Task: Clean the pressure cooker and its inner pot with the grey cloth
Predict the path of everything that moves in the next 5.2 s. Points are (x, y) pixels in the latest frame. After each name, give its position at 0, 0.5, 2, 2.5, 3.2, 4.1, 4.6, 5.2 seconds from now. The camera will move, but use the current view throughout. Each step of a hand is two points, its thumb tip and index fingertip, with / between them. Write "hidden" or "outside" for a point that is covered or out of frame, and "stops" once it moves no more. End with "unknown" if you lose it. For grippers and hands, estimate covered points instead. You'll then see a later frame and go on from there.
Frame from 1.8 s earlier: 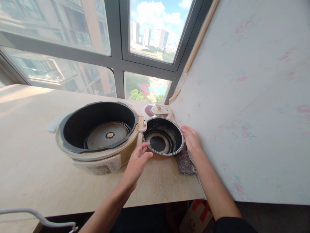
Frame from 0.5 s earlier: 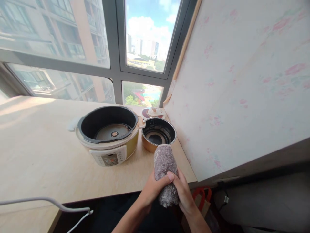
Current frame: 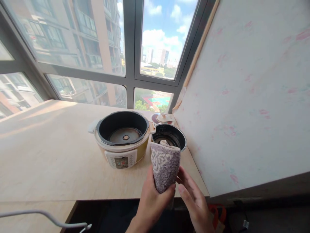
grey patterned cloth: (165, 170) (176, 158) (166, 122) (134, 123) (125, 142) (135, 135) (127, 137) (122, 142)
left hand: (174, 184)/(163, 165) (180, 193)/(167, 152) (82, 148)/(76, 160) (63, 147)/(58, 154) (100, 122)/(94, 120) stops
right hand: (179, 185)/(177, 168) (173, 162)/(173, 156) (160, 118)/(162, 118) (128, 120)/(132, 114) (112, 140)/(113, 131) (134, 141)/(130, 144) (122, 132)/(118, 133) (121, 141)/(115, 141)

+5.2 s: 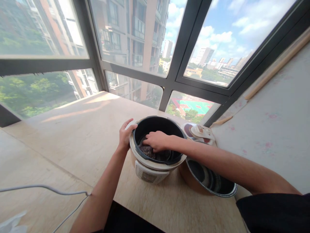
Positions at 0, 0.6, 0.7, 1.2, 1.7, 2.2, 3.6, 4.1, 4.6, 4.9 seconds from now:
grey patterned cloth: (152, 150) (159, 148) (159, 148) (155, 136) (148, 144) (156, 153) (160, 152) (168, 141) (161, 135) (160, 135)
right hand: (152, 149)/(145, 146) (164, 146)/(157, 143) (163, 144)/(158, 141) (155, 133)/(157, 128) (145, 143)/(144, 138) (161, 153)/(154, 151) (149, 158)/(145, 153) (162, 145)/(160, 148) (153, 139)/(154, 141) (151, 138)/(152, 140)

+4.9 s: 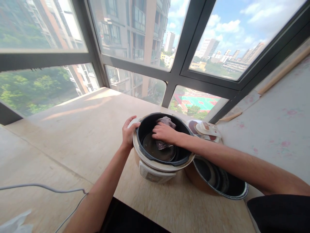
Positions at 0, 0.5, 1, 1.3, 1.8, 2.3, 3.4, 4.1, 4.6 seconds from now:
grey patterned cloth: (165, 133) (150, 143) (156, 145) (157, 146) (180, 150) (172, 131) (162, 148) (171, 128) (155, 128)
right hand: (155, 136)/(156, 138) (155, 136)/(145, 135) (154, 142)/(148, 134) (159, 146)/(145, 135) (185, 141)/(174, 149) (172, 129)/(172, 133) (166, 148)/(162, 155) (173, 121)/(170, 125) (155, 121)/(153, 123)

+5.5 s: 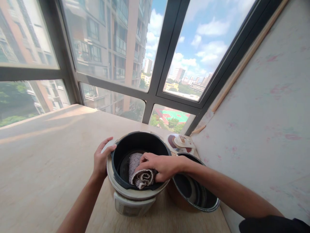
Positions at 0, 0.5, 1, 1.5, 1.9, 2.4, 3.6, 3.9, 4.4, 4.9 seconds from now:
grey patterned cloth: (140, 172) (147, 171) (151, 172) (147, 167) (152, 163) (143, 144) (127, 148) (123, 150) (122, 152) (125, 167)
right hand: (152, 179)/(134, 175) (161, 170)/(142, 174) (162, 181)/(141, 170) (151, 205)/(152, 181) (157, 167)/(156, 160) (145, 140)/(143, 141) (136, 142)/(135, 134) (128, 155)/(122, 139) (120, 168)/(116, 150) (136, 178)/(123, 167)

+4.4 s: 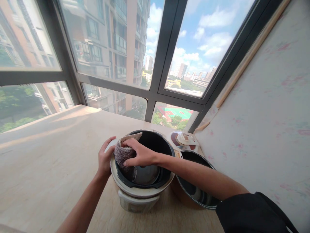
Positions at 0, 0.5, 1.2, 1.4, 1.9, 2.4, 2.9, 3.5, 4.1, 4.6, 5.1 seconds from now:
grey patterned cloth: (124, 151) (128, 166) (132, 178) (131, 179) (117, 169) (118, 173) (139, 184) (154, 167) (151, 162) (144, 169) (140, 169)
right hand: (123, 167)/(119, 149) (139, 177)/(126, 166) (157, 184)/(147, 196) (151, 204)/(145, 197) (114, 192)/(115, 175) (118, 197)/(117, 187) (151, 210)/(149, 197) (164, 171)/(165, 166) (164, 150)/(152, 148) (157, 171)/(142, 158) (149, 175)/(137, 166)

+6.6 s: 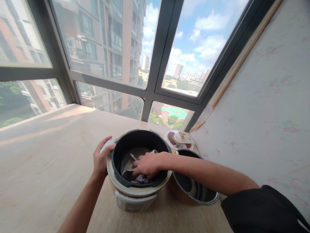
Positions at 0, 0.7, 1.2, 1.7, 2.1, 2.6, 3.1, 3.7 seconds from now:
grey patterned cloth: (138, 170) (148, 161) (141, 159) (138, 167) (135, 169) (134, 168) stops
right hand: (144, 177)/(132, 180) (144, 160)/(144, 162) (141, 156)/(135, 157) (140, 168)/(129, 167) (138, 176)/(126, 175) (141, 178)/(134, 169) (137, 178)/(133, 163) (137, 178)/(132, 162)

